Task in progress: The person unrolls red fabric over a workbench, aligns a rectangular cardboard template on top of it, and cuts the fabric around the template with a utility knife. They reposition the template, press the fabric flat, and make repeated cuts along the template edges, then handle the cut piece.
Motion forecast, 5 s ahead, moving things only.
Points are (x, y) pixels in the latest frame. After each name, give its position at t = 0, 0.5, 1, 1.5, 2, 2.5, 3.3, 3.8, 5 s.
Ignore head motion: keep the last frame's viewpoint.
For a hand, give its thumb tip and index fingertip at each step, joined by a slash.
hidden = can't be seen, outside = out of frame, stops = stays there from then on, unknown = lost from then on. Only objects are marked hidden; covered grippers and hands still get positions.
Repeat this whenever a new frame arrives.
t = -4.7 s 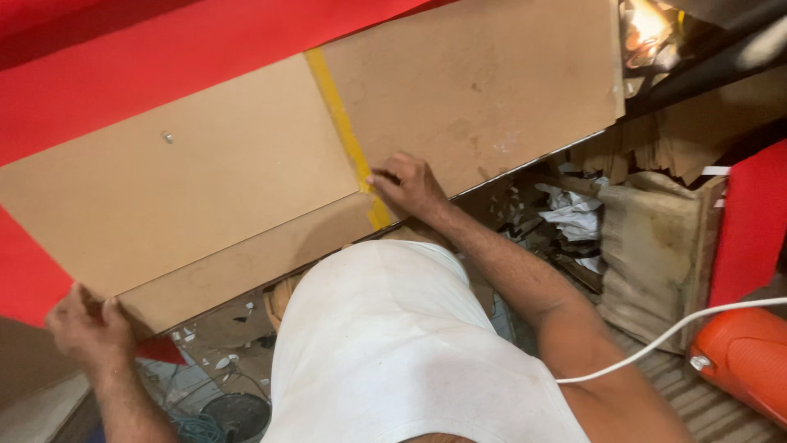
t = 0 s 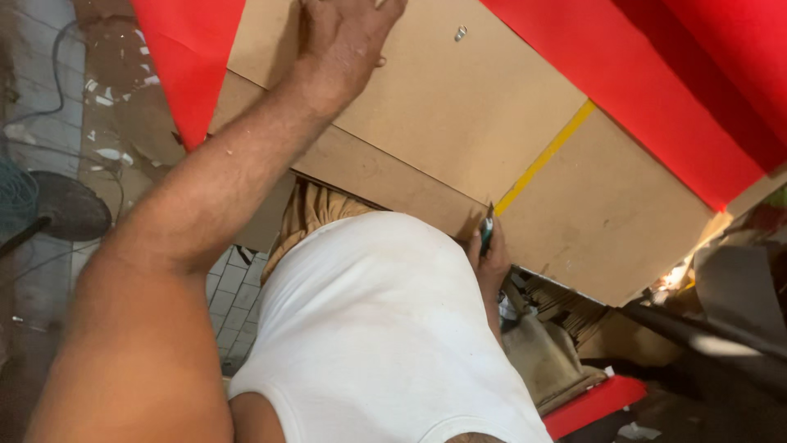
rectangular cardboard template: (412, 80) (412, 80) (412, 80) (412, 80) (412, 80) (412, 80) (412, 80) (412, 80) (408, 61)
teal utility knife: (487, 229) (446, 230) (329, 192) outside hidden hidden hidden (301, 203) (549, 230)
right hand: (479, 233)/(494, 216) (433, 238)/(447, 223) (312, 189)/(336, 171) outside outside outside (180, 123)/(210, 102) (280, 204)/(323, 210) (508, 213)/(496, 224)

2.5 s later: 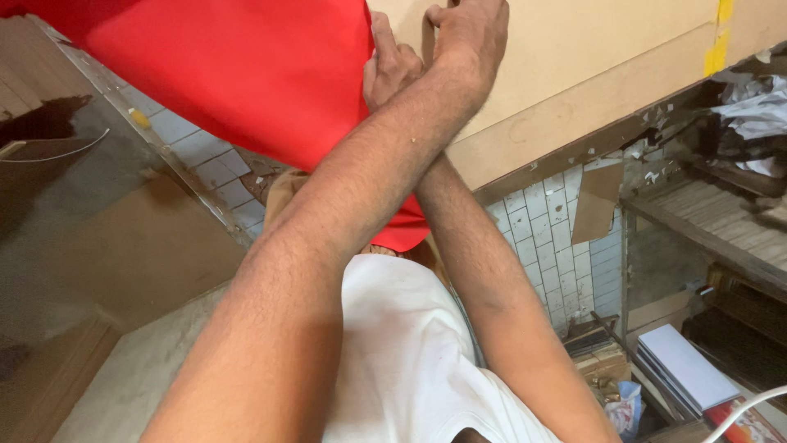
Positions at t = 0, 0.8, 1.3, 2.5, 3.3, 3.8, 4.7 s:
rectangular cardboard template: (566, 31) (566, 31) (566, 31) outside outside outside hidden
teal utility knife: hidden hidden (536, 184) outside outside outside hidden
left hand: (440, 58)/(461, 15) (467, 35)/(470, 32) (452, 75)/(467, 35) (425, 137)/(398, 103) (749, 102)/(730, 50) outside outside
right hand: (369, 40)/outside (432, 210)/(436, 181) (537, 197)/(567, 170) outside/(755, 8) outside outside outside

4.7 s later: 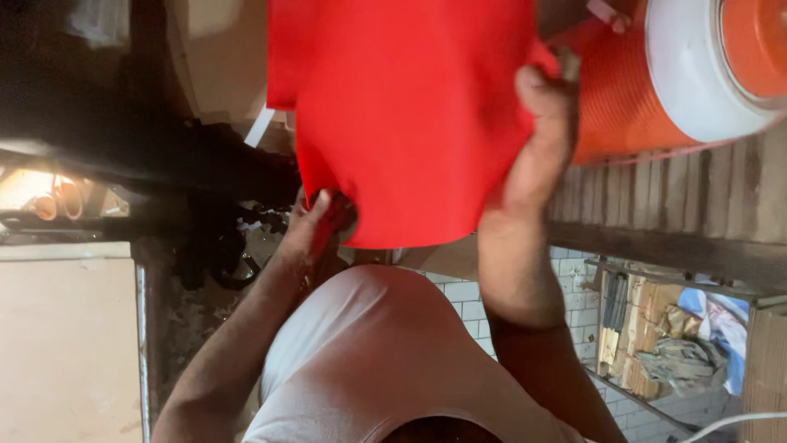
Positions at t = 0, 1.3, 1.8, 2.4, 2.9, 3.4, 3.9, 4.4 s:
rectangular red fabric piece: (412, 129) (387, 61) outside (379, 66) (377, 79) (378, 81) (377, 95) (395, 48)
left hand: (320, 192)/(321, 177) (297, 48)/(294, 39) (345, 41)/(356, 62) (290, 69)/(275, 65) (282, 84)/(267, 59) (279, 88)/(258, 66) (280, 80)/(260, 57) (263, 42)/(261, 44)
right hand: (534, 93)/(538, 49) (378, 117)/(399, 84) outside (473, 117)/(479, 114) (486, 124)/(501, 122) (487, 127)/(497, 127) (474, 127)/(485, 120) (509, 103)/(507, 97)

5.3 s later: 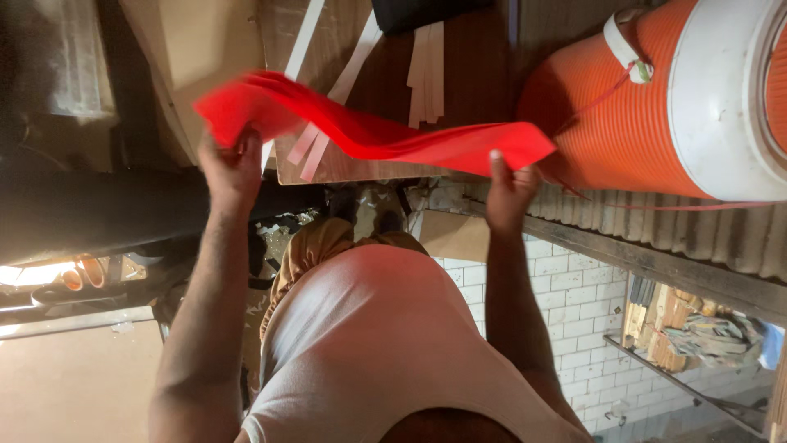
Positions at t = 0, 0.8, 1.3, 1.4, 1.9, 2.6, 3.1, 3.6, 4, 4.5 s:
teal utility knife: hidden hidden outside outside outside outside (93, 394) (128, 343) stops
rectangular red fabric piece: (375, 133) (378, 107) (366, 94) stops
left hand: (255, 131)/(244, 109) (273, 105)/(257, 80) (264, 210)/(220, 198) (274, 263)/(236, 257) (313, 414)/(295, 421) outside outside outside outside outside
right hand: (497, 153)/(501, 147) (417, 145)/(437, 118) (417, 132)/(432, 100) (413, 129)/(430, 95) (416, 122)/(435, 91) outside (125, 416)/(77, 423) outside/(6, 419) outside outside

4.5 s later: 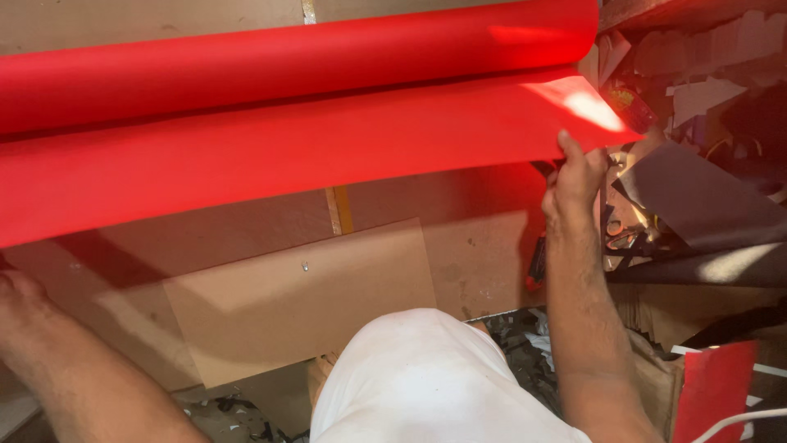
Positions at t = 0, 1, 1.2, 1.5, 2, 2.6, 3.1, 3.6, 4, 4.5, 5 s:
rectangular cardboard template: (307, 299) (317, 331) (321, 332) (281, 361) (254, 353) (405, 209) (418, 210) (432, 215) (431, 217) (440, 215) (446, 213)
teal utility knife: (537, 262) (537, 262) (537, 262) (537, 262) (537, 262) (574, 256) (592, 244) (551, 249) stops
roll of red fabric: (295, 86) (256, 272) stops
left hand: (5, 238)/outside (203, 350)/(182, 345) (220, 357)/(192, 354) (175, 412)/(179, 401) (152, 436)/(159, 416) (304, 251)/(288, 233) (357, 294)/(327, 275) (347, 308)/(329, 295) (347, 305)/(329, 292) (347, 299)/(330, 282) (341, 297)/(329, 279)
right hand: (563, 137)/(572, 126) (439, 298)/(453, 287) (430, 307)/(444, 300) (407, 367)/(414, 359) (401, 363)/(397, 342) (562, 278)/(576, 269) (583, 258)/(588, 251) (557, 258)/(564, 248) (560, 256)/(565, 248) (555, 255)/(562, 251) (554, 255)/(561, 252)

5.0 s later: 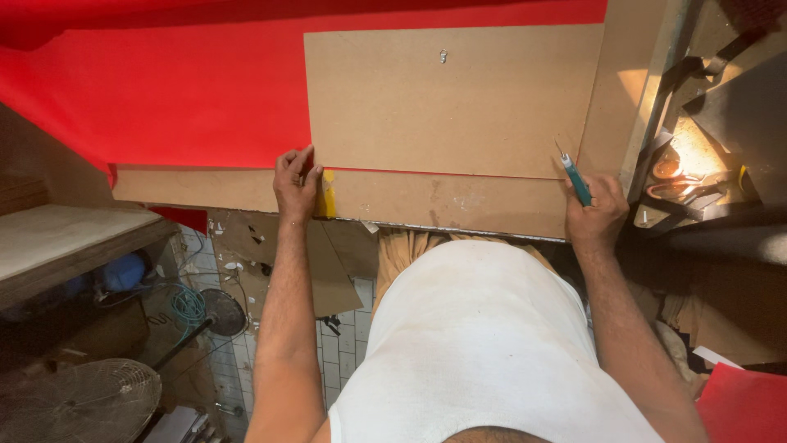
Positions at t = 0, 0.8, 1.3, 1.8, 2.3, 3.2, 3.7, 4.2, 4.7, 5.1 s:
rectangular cardboard template: (448, 101) (439, 97) (433, 98) (436, 98) (439, 102) (411, 100) stops
teal utility knife: (574, 177) (571, 181) (568, 181) (569, 181) (594, 172) hidden hidden (344, 25) hidden hidden
left hand: (321, 167)/(311, 144) (322, 171)/(310, 151) (324, 173)/(309, 152) (324, 170)/(312, 152) (325, 174)/(314, 152) (370, 110)/(342, 77) (374, 124)/(358, 100) (373, 122)/(341, 76) (405, 126)/(355, 93) (408, 137)/(365, 110)

